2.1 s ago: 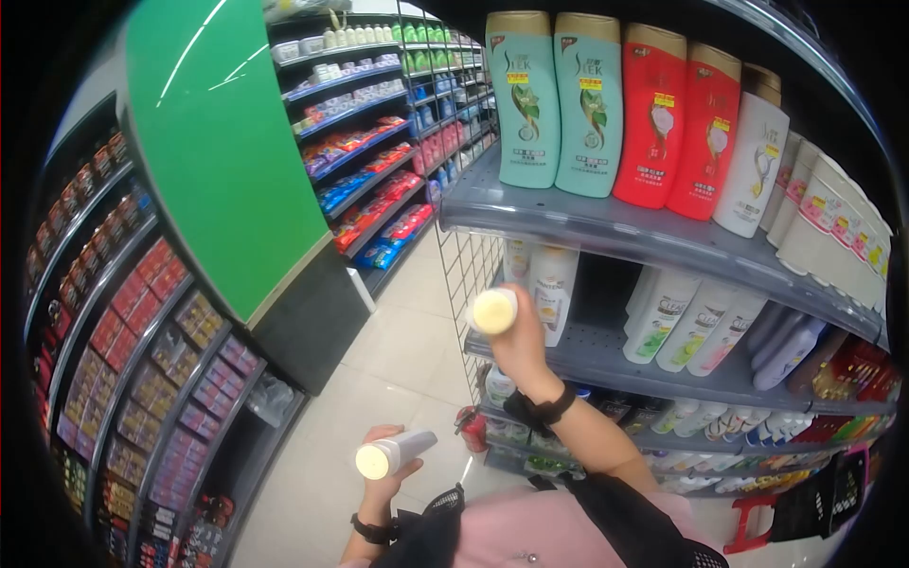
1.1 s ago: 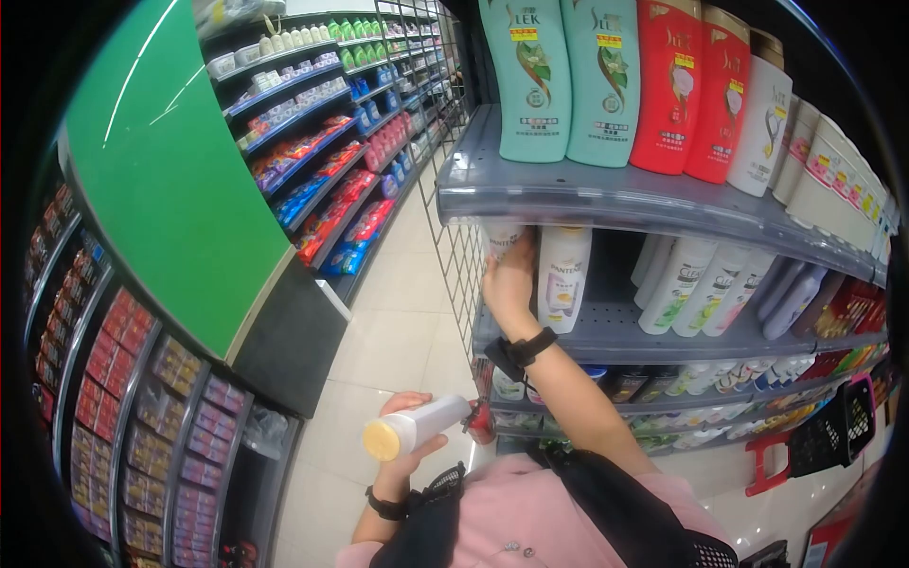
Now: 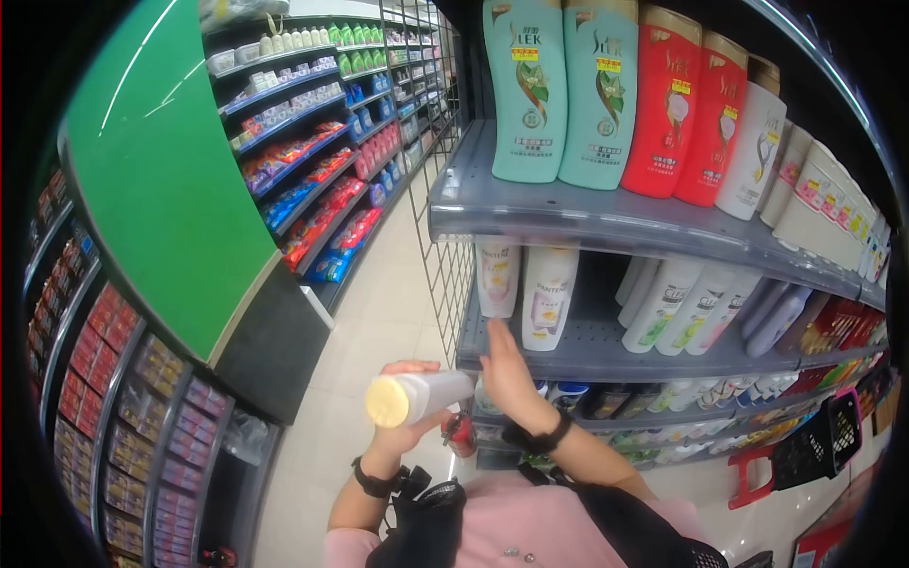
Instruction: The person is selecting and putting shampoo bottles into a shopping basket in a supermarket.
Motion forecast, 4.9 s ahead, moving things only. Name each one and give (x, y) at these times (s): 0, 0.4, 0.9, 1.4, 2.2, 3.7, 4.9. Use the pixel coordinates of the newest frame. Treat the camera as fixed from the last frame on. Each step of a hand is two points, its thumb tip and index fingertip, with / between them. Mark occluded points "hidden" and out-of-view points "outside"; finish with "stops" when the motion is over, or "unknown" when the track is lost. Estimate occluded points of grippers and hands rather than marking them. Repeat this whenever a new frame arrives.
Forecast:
white Pantene bottle with pink label: (420, 395) (474, 323) (493, 301) (499, 293) (500, 284) stops
left hand: (455, 415)/(420, 371) (500, 350)/(481, 305) (508, 318)/(486, 277) (516, 326)/(492, 295) (459, 228)/(485, 230) (486, 239)/(511, 245) (457, 254)/(485, 250)
right hand: (485, 358)/(497, 320) (552, 380)/(556, 354) (554, 347)/(577, 308) (550, 338)/(566, 306) (585, 243)/(570, 251) unknown

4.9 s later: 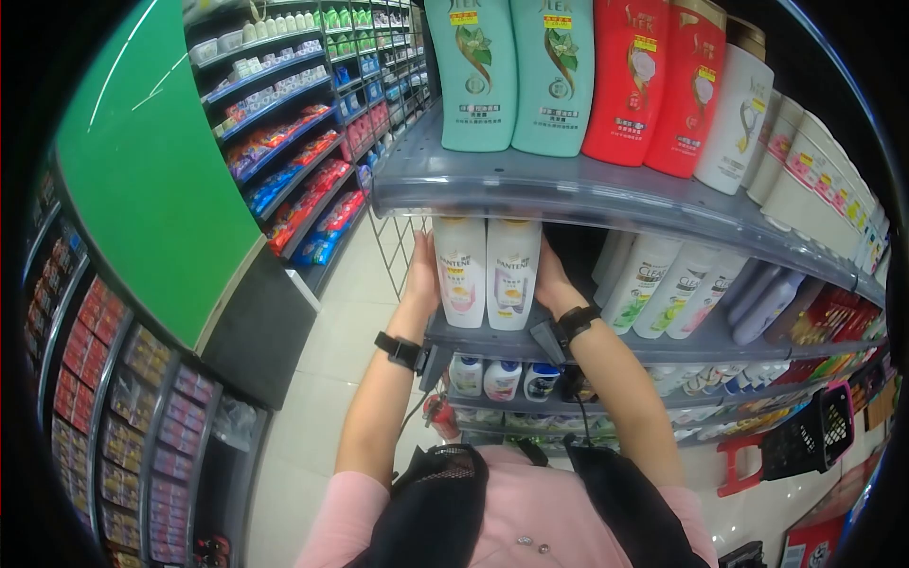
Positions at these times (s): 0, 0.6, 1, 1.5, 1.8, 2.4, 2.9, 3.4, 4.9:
left hand: (415, 231)/(448, 227) (428, 236)/(457, 228) (427, 239)/(460, 233) (427, 251)/(459, 242) (450, 349)/(461, 333) (689, 461)/(688, 451) (787, 509)/(788, 501) (808, 505)/(808, 499) unknown
right hand: (534, 225)/(512, 229) (537, 218)/(509, 223) (545, 240)/(516, 242) (559, 247)/(545, 247) (568, 314)/(564, 298) (758, 463)/(756, 457) (794, 532)/(794, 528) (794, 554)/(793, 552) unknown

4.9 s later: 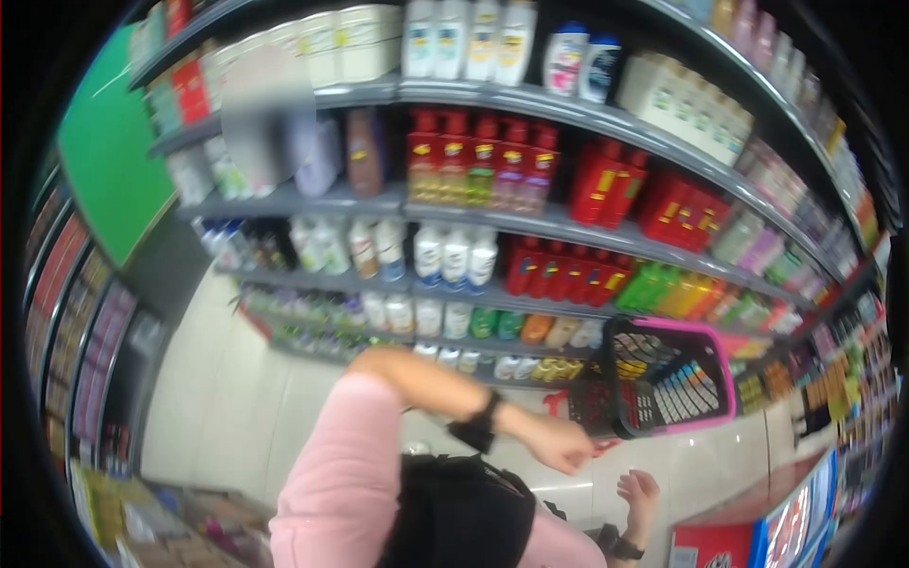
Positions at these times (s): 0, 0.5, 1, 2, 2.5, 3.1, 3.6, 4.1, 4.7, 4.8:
left hand: (571, 473)/(573, 465) (663, 516)/(663, 511) (648, 465)/(649, 459) (603, 353)/(603, 352) (677, 375)/(674, 376) (732, 399)/(729, 401) (725, 396)/(722, 397) (707, 398)/(704, 398) (789, 414)/(786, 414) (799, 416)/(796, 416)

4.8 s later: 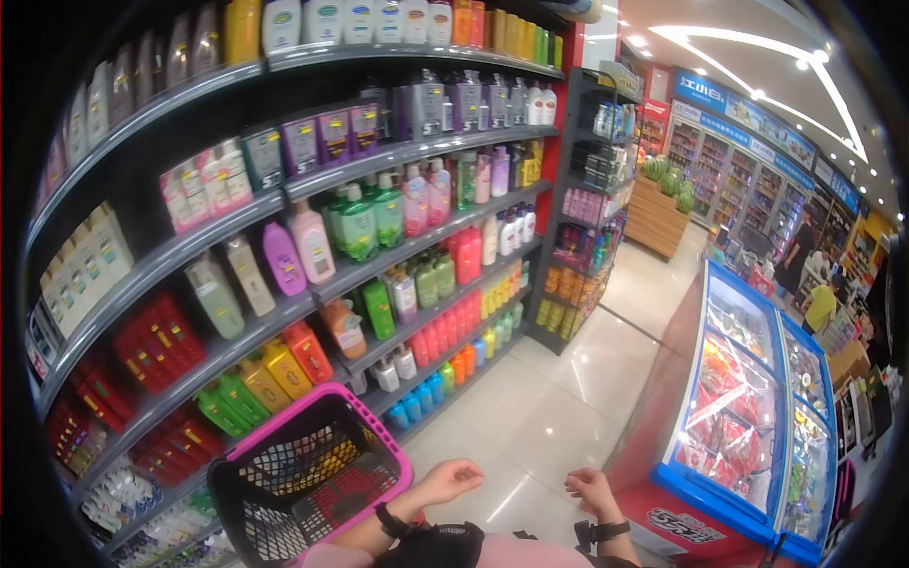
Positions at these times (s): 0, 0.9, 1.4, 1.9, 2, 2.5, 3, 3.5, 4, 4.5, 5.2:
left hand: (477, 480)/(478, 477) (512, 342)/(510, 342) (483, 340)/(481, 340) (481, 313)/(478, 313) (487, 302)/(484, 302) (493, 288)/(489, 290) (469, 317)/(465, 319) (443, 320)/(440, 322) (425, 329)/(422, 330) stops
right hand: (566, 479)/(566, 477) (578, 352)/(577, 353) (544, 325)/(542, 327) (508, 281)/(504, 282) (512, 277)/(507, 278) (514, 278)/(511, 281) (484, 316)/(482, 319) (466, 332)/(464, 334) (447, 337)/(447, 340) (445, 340)/(444, 342) (453, 336)/(453, 337)

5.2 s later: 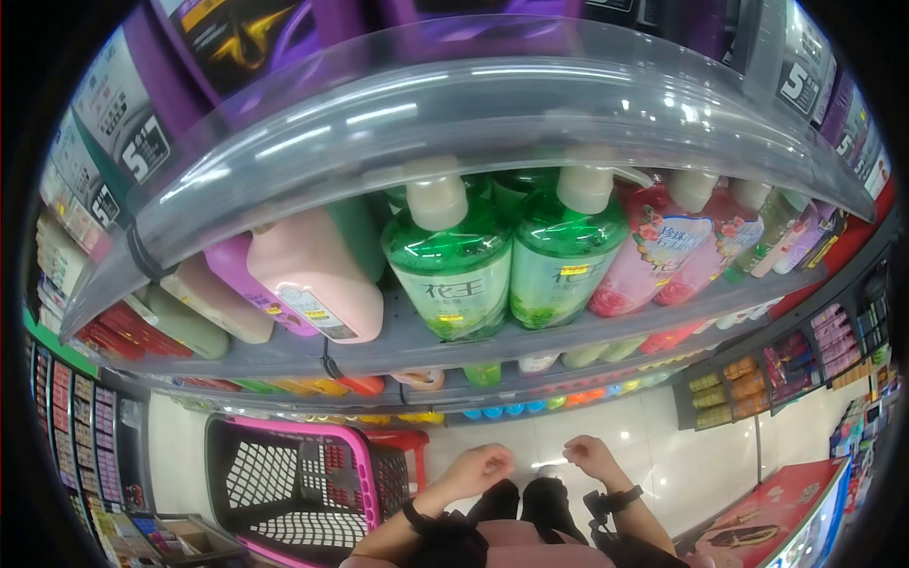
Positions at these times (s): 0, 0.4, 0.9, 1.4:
left hand: (512, 470)/(511, 459) (501, 474)/(499, 462) (513, 436)/(509, 423) (480, 329)/(398, 275)
right hand: (565, 455)/(566, 449) (556, 454)/(558, 446) (593, 441)/(594, 434) (656, 418)/(654, 410)

